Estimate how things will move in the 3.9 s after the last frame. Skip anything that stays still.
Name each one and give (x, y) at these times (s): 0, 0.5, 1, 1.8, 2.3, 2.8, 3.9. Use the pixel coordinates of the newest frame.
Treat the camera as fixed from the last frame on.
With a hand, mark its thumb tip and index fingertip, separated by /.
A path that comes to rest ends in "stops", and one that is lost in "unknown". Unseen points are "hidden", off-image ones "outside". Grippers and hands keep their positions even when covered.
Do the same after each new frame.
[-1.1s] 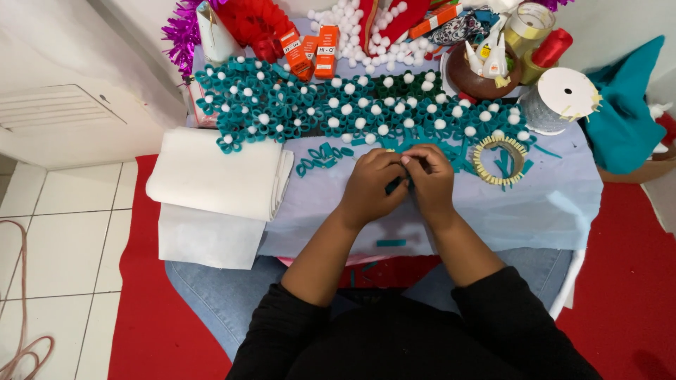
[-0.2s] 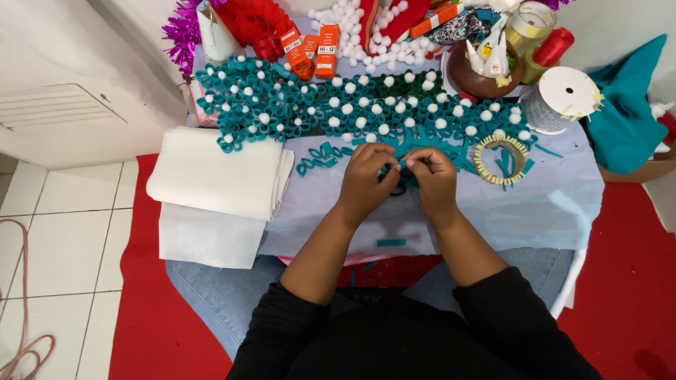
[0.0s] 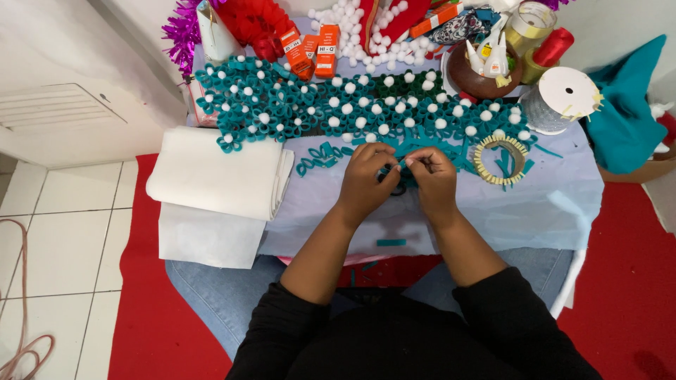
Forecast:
left hand: (397, 163)/(397, 167) (397, 164)/(396, 167) (398, 160)/(398, 158) (396, 159)/(399, 158) (401, 160)/(406, 156) (389, 153)/(389, 155) (398, 157)/(397, 154)
right hand: (409, 161)/(408, 161) (405, 161)/(406, 159) (412, 160)/(407, 158) (408, 160)/(405, 157) (406, 161)/(408, 143) stops

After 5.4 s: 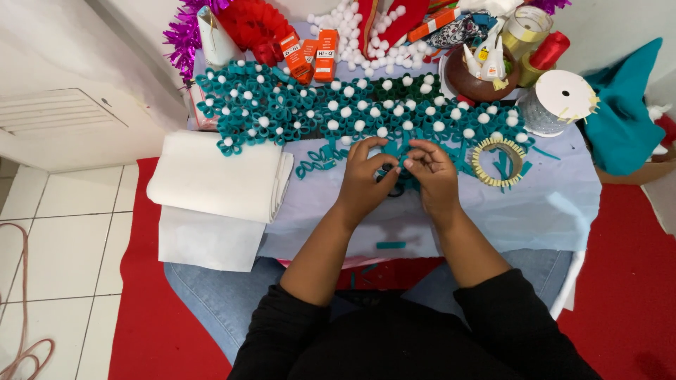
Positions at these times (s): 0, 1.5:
small teal felt strip: (402, 165) (389, 158)
left hand: (398, 166)/(397, 166) (380, 151)/(384, 156)
right hand: (403, 162)/(413, 140) (400, 160)/(400, 161)

